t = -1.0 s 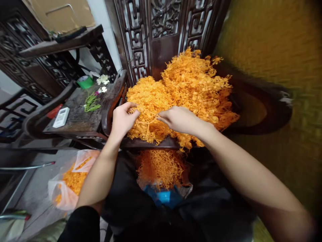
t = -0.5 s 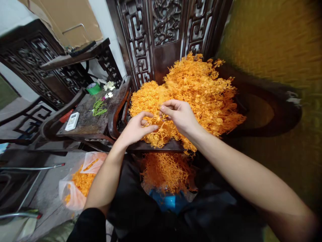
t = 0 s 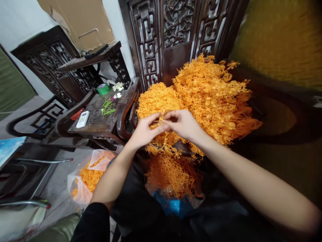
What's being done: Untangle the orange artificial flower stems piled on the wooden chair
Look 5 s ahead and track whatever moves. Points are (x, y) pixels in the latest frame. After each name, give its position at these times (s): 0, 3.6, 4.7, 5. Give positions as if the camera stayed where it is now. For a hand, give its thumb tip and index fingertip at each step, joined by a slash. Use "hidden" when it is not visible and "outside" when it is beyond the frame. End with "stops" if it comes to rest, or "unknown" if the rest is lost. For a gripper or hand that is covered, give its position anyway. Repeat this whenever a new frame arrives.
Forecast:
orange artificial flower stem: (162, 134) hidden (148, 141) (152, 134)
right hand: (160, 122)/(162, 123) (178, 103)/(180, 103) (176, 110)/(178, 105) (162, 116)/(159, 119)

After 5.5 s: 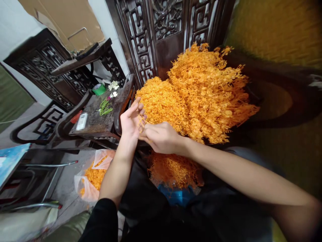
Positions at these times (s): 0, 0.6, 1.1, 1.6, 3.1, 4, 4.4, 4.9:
orange artificial flower stem: (143, 122) (139, 119) (134, 107) (147, 132) (149, 127) (129, 113) (150, 137) (153, 132)
left hand: (137, 104)/(141, 100) (116, 103)/(124, 101) (129, 101)/(137, 96) (153, 117)/(145, 113) (145, 109)/(141, 113) (134, 104)/(131, 109) (157, 118)/(149, 121) (155, 115)/(149, 120)
right hand: (142, 137)/(145, 138) (149, 121)/(149, 118) (150, 118)/(152, 120) (148, 119)/(152, 124) (158, 103)/(157, 107) (152, 153)/(152, 157) (156, 103)/(162, 109) (153, 113)/(155, 113)

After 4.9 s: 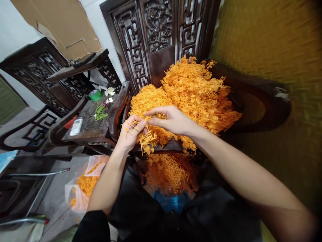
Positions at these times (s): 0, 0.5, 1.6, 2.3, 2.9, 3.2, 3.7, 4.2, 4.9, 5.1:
orange artificial flower stem: (146, 136) (132, 132) (113, 118) (125, 153) (117, 112) (143, 149) (132, 163) (134, 159) (125, 160) (120, 163)
left hand: (148, 121)/(143, 125) (138, 117)/(133, 120) (110, 105)/(107, 114) (124, 163)/(133, 153) (131, 115)/(130, 116) (150, 124)/(150, 132) (159, 131)/(152, 145) (159, 141)/(148, 153) (151, 133)/(143, 148) (152, 135)/(143, 150)
right hand: (146, 120)/(148, 119) (146, 114)/(148, 115) (133, 146)/(132, 147) (148, 109)/(147, 116) (152, 134)/(159, 138) (156, 106)/(153, 105) (173, 87)/(169, 94) (153, 117)/(160, 122) (147, 133)/(151, 135) (151, 132)/(156, 134)

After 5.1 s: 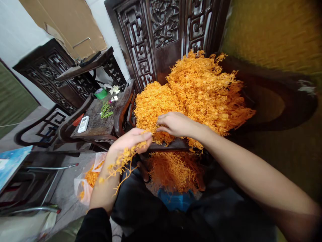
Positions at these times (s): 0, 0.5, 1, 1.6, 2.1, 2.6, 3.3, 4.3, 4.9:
orange artificial flower stem: (125, 159) (137, 155) (146, 155) (140, 134) (144, 138) (151, 141) (143, 125) (141, 135) (151, 132)
left hand: (156, 132)/(147, 147) (148, 127)/(151, 133) (156, 133)/(153, 120) (147, 128)/(145, 124) (152, 128)/(140, 121) (150, 117)/(148, 123) (142, 113)/(145, 114) (137, 125)/(142, 127) (147, 118)/(146, 118)
right hand: (155, 129)/(161, 131) (159, 115)/(155, 114) (154, 114)/(155, 115) (152, 119)/(157, 119) (146, 126)/(146, 123) (155, 117)/(154, 118) (145, 129)/(145, 125) (153, 109)/(152, 104) (145, 133)/(147, 134)

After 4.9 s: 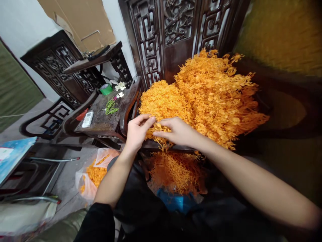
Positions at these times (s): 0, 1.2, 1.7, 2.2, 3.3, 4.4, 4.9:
orange artificial flower stem: (158, 132) (150, 140) (156, 139) (144, 143) (154, 130) (155, 142) (140, 134)
left hand: (156, 118)/(154, 118) (164, 123)/(155, 116) (160, 127)/(159, 109) (154, 123)/(153, 111) (150, 110)/(145, 111) (160, 127)/(163, 122) (148, 117)/(146, 112)
right hand: (153, 133)/(154, 134) (165, 114)/(164, 115) (162, 131)/(156, 128) (178, 109)/(175, 110) (158, 129)/(150, 116) (184, 96)/(182, 96) (166, 111)/(172, 112)

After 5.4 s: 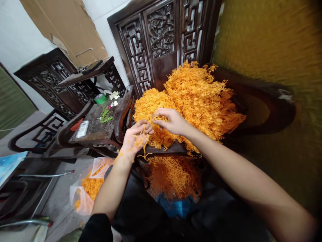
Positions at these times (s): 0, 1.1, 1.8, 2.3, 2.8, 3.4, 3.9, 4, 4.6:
left hand: (146, 125)/(146, 123) (170, 186)/(167, 188) unknown
right hand: (152, 121)/(152, 122) (149, 103)/(149, 97) (211, 98)/(215, 87) (208, 80)/(213, 75) (224, 92)/(221, 89) (202, 73)/(199, 75) unknown

